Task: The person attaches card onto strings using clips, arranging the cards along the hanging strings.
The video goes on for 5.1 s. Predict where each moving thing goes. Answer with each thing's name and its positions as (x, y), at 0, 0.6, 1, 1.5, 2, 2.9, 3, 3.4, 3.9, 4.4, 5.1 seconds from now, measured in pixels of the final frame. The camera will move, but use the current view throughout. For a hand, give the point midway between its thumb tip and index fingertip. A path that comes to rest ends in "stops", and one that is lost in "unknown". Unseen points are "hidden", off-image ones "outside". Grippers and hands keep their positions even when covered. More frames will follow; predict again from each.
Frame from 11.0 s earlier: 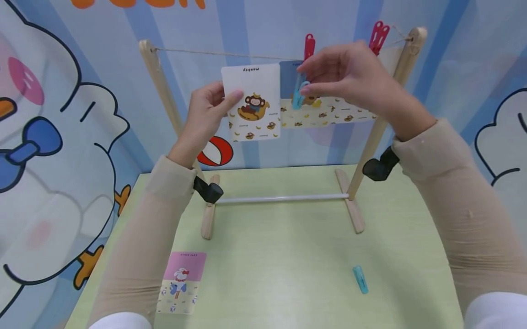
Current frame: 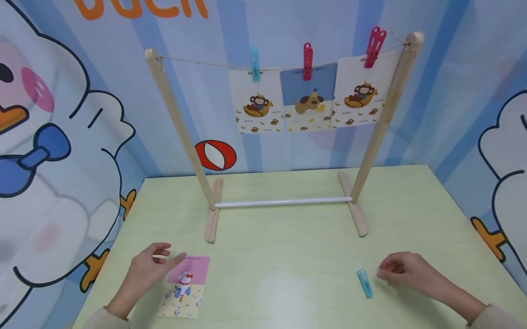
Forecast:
left hand: (184, 242) (185, 261) (186, 268) (185, 272) (185, 273) (186, 271) stops
right hand: (368, 264) (363, 268) (358, 273) (359, 276) (358, 276) (353, 268) (354, 269) (354, 269) (354, 268) (354, 267) (351, 259)

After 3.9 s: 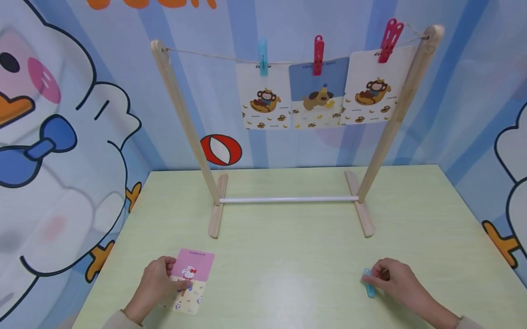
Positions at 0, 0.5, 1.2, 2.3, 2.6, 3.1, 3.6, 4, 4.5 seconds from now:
pink and yellow cartoon card: (189, 281) (190, 280) (190, 280) (180, 277) (179, 268) (183, 259) (189, 245) (191, 239) (194, 226)
light blue clip: (369, 282) (371, 281) (372, 278) (367, 272) (366, 269) (363, 264) (359, 253) (357, 248) (350, 240)
left hand: (190, 263) (191, 262) (190, 263) (180, 258) (180, 251) (185, 244) (191, 232) (191, 226) (193, 216)
right hand: (359, 269) (359, 268) (356, 260) (357, 256) (356, 254) (354, 247) (349, 239) (348, 235) (342, 228)

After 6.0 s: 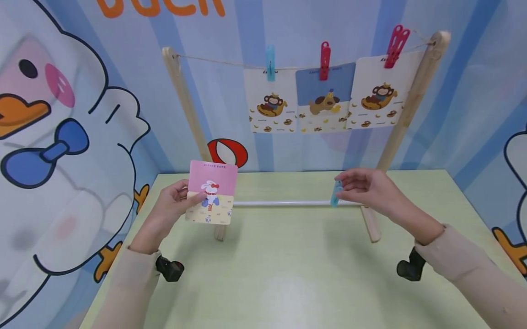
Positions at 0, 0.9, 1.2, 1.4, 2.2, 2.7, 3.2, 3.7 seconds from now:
pink and yellow cartoon card: (212, 193) (213, 171) (214, 164) (216, 160) (219, 139) (218, 130) (218, 116) (216, 106)
light blue clip: (336, 193) (323, 165) (316, 154) (310, 147) (282, 114) (268, 91) (252, 70) (238, 49)
left hand: (208, 187) (209, 169) (211, 162) (212, 158) (214, 141) (214, 132) (214, 120) (212, 111)
right hand: (330, 185) (319, 160) (313, 150) (307, 143) (281, 114) (266, 89) (251, 67) (238, 46)

